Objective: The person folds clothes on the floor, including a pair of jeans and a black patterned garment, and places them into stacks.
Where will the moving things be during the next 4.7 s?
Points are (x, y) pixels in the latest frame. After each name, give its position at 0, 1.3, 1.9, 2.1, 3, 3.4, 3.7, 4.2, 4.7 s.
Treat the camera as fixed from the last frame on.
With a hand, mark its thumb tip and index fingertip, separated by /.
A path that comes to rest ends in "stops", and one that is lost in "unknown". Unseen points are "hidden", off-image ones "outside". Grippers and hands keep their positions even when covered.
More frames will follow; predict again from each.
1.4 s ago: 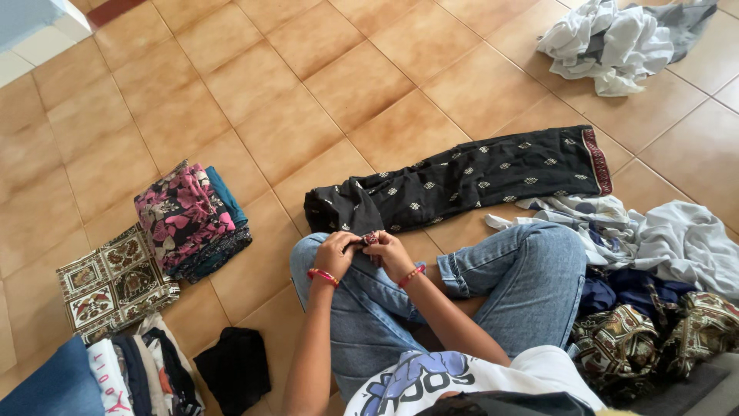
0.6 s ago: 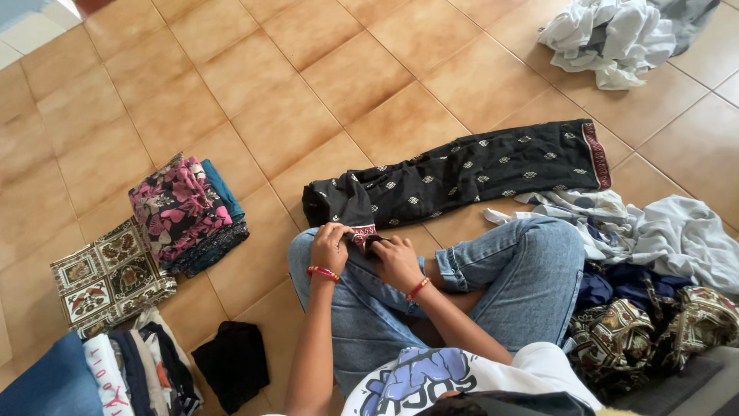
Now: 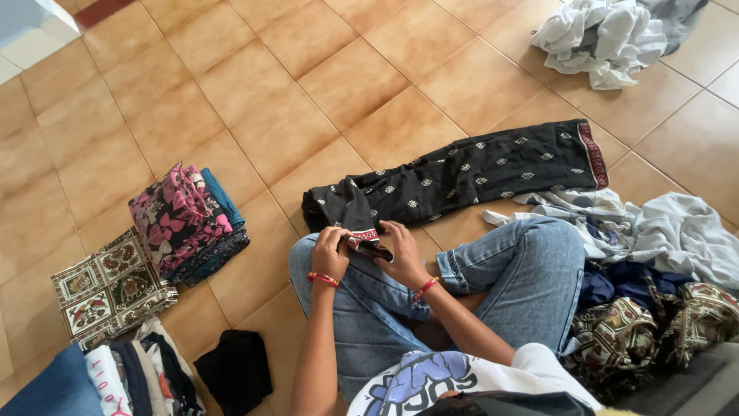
black patterned garment with red trim: (453, 174) (453, 175) (450, 177) (456, 176) (452, 176) (441, 168) (434, 162) (422, 173) (421, 169)
left hand: (346, 238)/(348, 233) (345, 242)/(344, 233) (331, 251)/(339, 245) (327, 251)/(332, 244) (326, 269)/(333, 268) (312, 200)/(308, 195) (324, 191)/(304, 175) (288, 203)/(282, 203) (305, 194)/(301, 187)
right hand: (382, 256)/(386, 227) (349, 241)/(356, 236) (384, 254)/(381, 241) (380, 254)/(375, 241) (364, 279)/(357, 257) (352, 130)/(342, 110) (346, 91)/(341, 76) (306, 69)/(305, 66) (370, 143)/(363, 142)

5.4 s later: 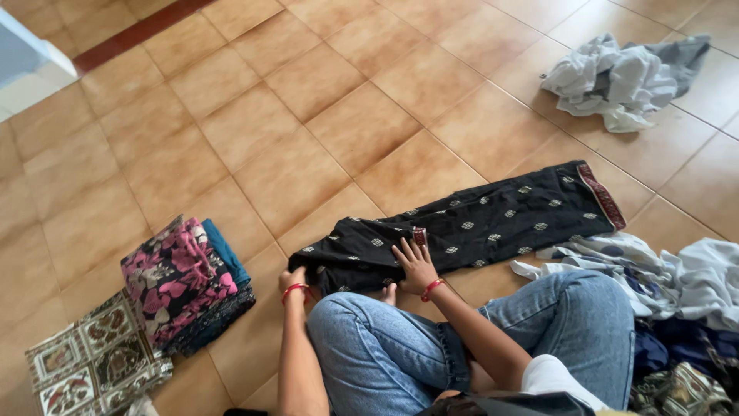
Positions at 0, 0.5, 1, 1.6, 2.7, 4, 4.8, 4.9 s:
black patterned garment with red trim: (456, 229) (460, 211) (462, 221) (468, 217) (472, 223) (425, 227) (417, 239) (417, 239)
left hand: (304, 262)/(290, 261) (388, 218)/(403, 198) (367, 222)/(360, 219) (389, 248)/(368, 220) (403, 228)/(400, 233) (437, 234)/(418, 208) (443, 194)/(435, 194) (442, 191)/(432, 191)
right hand: (401, 283)/(394, 247) (393, 240)/(394, 233) (423, 232)/(416, 227) (473, 212)/(466, 208) (426, 225)/(443, 208) (464, 225)/(461, 220) (450, 236)/(456, 246) (450, 238)/(457, 249)

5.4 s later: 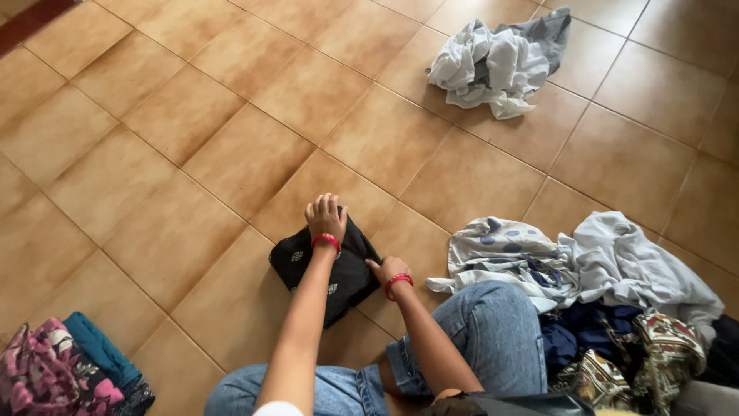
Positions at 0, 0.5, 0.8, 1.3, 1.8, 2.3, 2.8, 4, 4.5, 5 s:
black patterned garment with red trim: (329, 268) (340, 267) (346, 261) (327, 283) (332, 285) (325, 280) (324, 278) (307, 296) (114, 412) outside
left hand: (347, 212)/(334, 202) (370, 297)/(364, 264) (360, 302)/(324, 272) (317, 300)/(276, 309) (305, 305)/(300, 304) (312, 298)/(294, 296) (306, 302)/(295, 298) (282, 295)/(288, 290) outside outside
right hand: (365, 262)/(383, 267) (368, 272)/(370, 268) (320, 277)/(330, 250) (345, 314)/(351, 300) (372, 321)/(373, 302) (336, 273)/(343, 270) (328, 275)/(336, 253) (359, 305)/(359, 304) (350, 327)/(352, 323) (348, 332)/(353, 320)

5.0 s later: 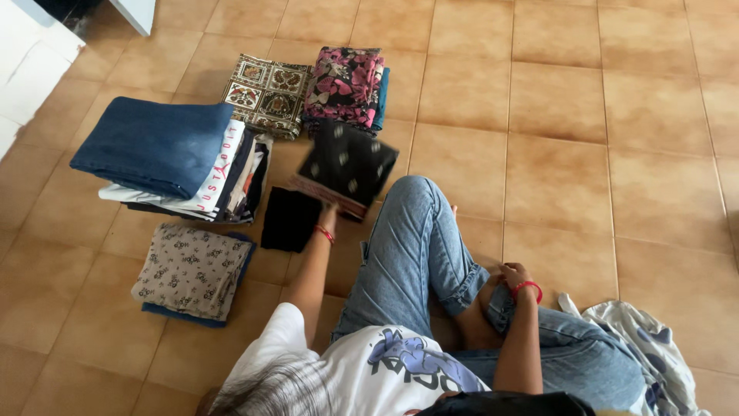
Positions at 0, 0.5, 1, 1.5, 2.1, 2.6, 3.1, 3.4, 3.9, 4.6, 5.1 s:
black patterned garment with red trim: (346, 168) (352, 176) (278, 170) (141, 232) (167, 258) (174, 262) (182, 253) (182, 253) hidden hidden hidden
left hand: (339, 199)/(341, 200) (343, 183)/(345, 197) (255, 191)/(255, 191) (116, 268)/(99, 264) (161, 282)/(137, 284) (191, 297)/(188, 301) (178, 299)/(177, 313) (167, 240)/(165, 253) (454, 207)/(452, 203) (479, 205)/(476, 200) (478, 211)/(477, 203)
right hand: (496, 259)/(500, 260) (491, 255)/(496, 255) (343, 170)/(348, 154) (190, 214)/(185, 198) (203, 253)/(206, 232) (243, 252)/(231, 240) (254, 250)/(246, 242) (321, 186)/(316, 180) (568, 259)/(575, 252) (580, 407)/outside outside

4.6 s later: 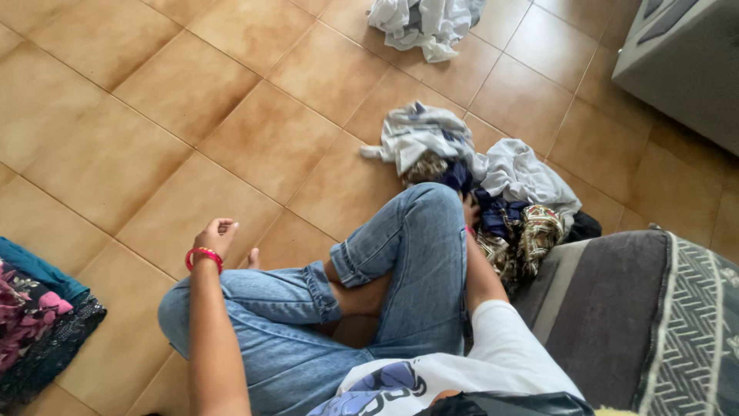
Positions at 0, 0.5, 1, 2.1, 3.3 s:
brown and cream patterned cloth: (494, 252) (467, 253) (441, 116) (271, 171) (218, 211)
left hand: (236, 223)/(229, 221) (241, 227)/(232, 223) (232, 238)/(223, 234) (276, 225)/(232, 197) (220, 219)/(210, 198)
right hand: (433, 220)/(451, 193) (448, 265)/(486, 250) (451, 113)/(462, 101) (246, 132)/(226, 88) (298, 169)/(297, 126)

